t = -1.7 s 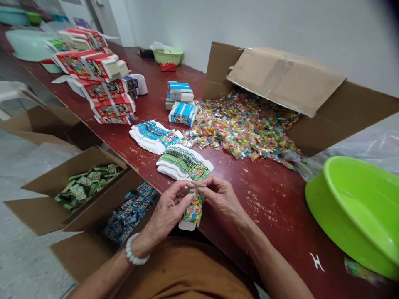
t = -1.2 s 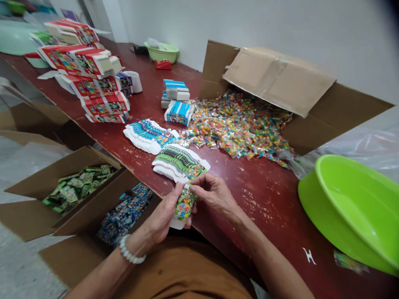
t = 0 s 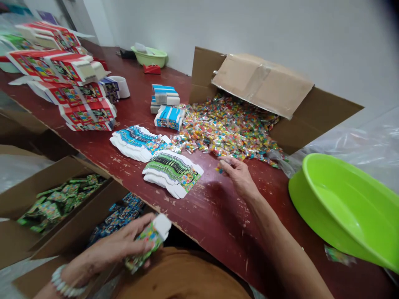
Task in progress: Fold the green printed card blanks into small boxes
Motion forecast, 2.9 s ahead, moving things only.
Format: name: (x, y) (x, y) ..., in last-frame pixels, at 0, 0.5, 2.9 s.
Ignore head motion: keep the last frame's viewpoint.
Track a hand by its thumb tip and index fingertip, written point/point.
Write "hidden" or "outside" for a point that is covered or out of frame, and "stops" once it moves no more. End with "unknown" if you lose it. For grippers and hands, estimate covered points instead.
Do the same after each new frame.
green printed card box: (147, 243) (173, 222) hidden
left hand: (157, 243)/(163, 231) (182, 220)/(183, 201) (110, 172)/(106, 160)
right hand: (219, 161)/(217, 160) (180, 201)/(180, 203) (194, 177)/(201, 169)

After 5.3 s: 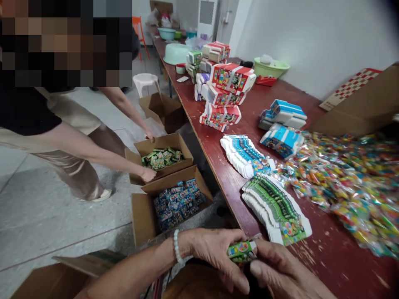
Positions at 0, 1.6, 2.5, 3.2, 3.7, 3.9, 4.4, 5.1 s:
green printed card box: (242, 250) outside outside outside outside outside (298, 295) (291, 298)
left hand: outside/(250, 272) outside/(302, 258) outside/(309, 293) (290, 251)/(301, 286) (307, 271)/(306, 262) (301, 266)/(312, 283) (301, 258)/(308, 281) (293, 253)/(306, 273)

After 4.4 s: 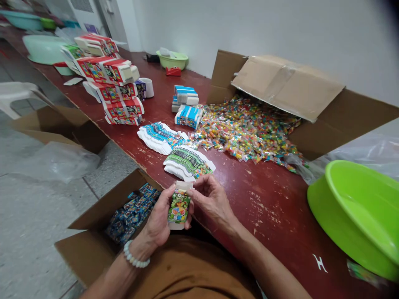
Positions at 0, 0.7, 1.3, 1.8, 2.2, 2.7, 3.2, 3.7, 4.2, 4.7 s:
green printed card box: (179, 207) (179, 212) (169, 217) (136, 250) (100, 290) (116, 244) (178, 254) (189, 208) (204, 213) (190, 218)
small clear candy packet: hidden hidden hidden hidden hidden hidden hidden (249, 160) (210, 188) hidden
left hand: (180, 186)/(190, 196) (179, 187)/(193, 193) (175, 190)/(193, 197) (152, 212)/(170, 209) (116, 239)/(141, 233) (125, 226)/(130, 212) (164, 266)/(183, 254) (201, 208)/(196, 198) (215, 220)/(211, 200) (192, 194)/(199, 199)
right hand: (188, 191)/(195, 187) (186, 195)/(183, 196) (175, 196)/(180, 197) (156, 220)/(162, 217) (128, 259)/(124, 249) (145, 243)/(121, 223) (230, 155)/(229, 150) (247, 154)/(245, 158) (213, 175)/(214, 178) (196, 200)/(194, 189)

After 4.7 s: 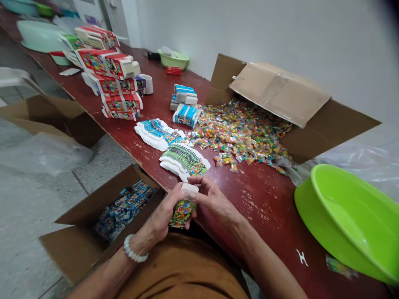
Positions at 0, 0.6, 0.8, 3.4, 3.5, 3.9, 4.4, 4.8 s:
green printed card box: (183, 209) (174, 210) (171, 211) (77, 182) (77, 182) (77, 182) hidden hidden
green printed card box: hidden hidden hidden hidden hidden hidden (195, 173) (205, 175)
empty open cardboard carton: hidden hidden hidden (69, 175) (78, 180) (90, 193) (93, 190) (93, 190)
left hand: (187, 188)/(193, 193) (172, 180)/(190, 183) (173, 183)/(188, 184) (102, 187)/(98, 185) (114, 188)/(111, 185) (121, 200)/(121, 197) unknown
right hand: (190, 192)/(189, 183) (179, 195)/(183, 198) (176, 196)/(180, 200) unknown

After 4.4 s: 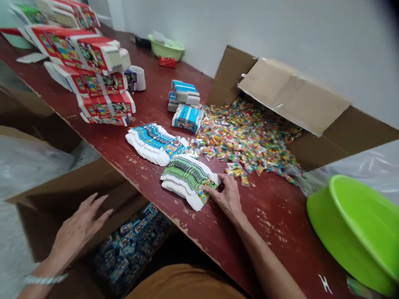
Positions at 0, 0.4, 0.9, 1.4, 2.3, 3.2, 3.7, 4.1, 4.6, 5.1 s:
green printed card box: (204, 191) (225, 205) (244, 259) (238, 261) (233, 272) (231, 236) (231, 249) (224, 245) (220, 251) (176, 288)
small clear candy packet: hidden hidden hidden hidden hidden hidden hidden hidden (272, 191) (255, 179)
right hand: (206, 185)/(216, 177) (242, 185)/(237, 185) (253, 222)/(251, 202) (240, 239)/(244, 235) (242, 259)/(248, 251) (240, 220)/(235, 208) (239, 225)/(234, 218) (234, 221)/(230, 220) (235, 218)/(226, 221) (253, 180)/(252, 180)

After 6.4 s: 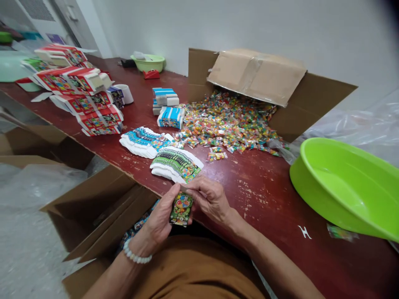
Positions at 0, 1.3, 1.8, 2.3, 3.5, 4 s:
green printed card box: hidden (191, 174) (185, 198) (180, 210) (186, 206) (181, 206)
right hand: (187, 193)/(185, 194) (193, 170)/(201, 166) (195, 179)/(196, 171) (194, 204)/(192, 198) (191, 188)/(194, 183) (185, 188)/(188, 189)

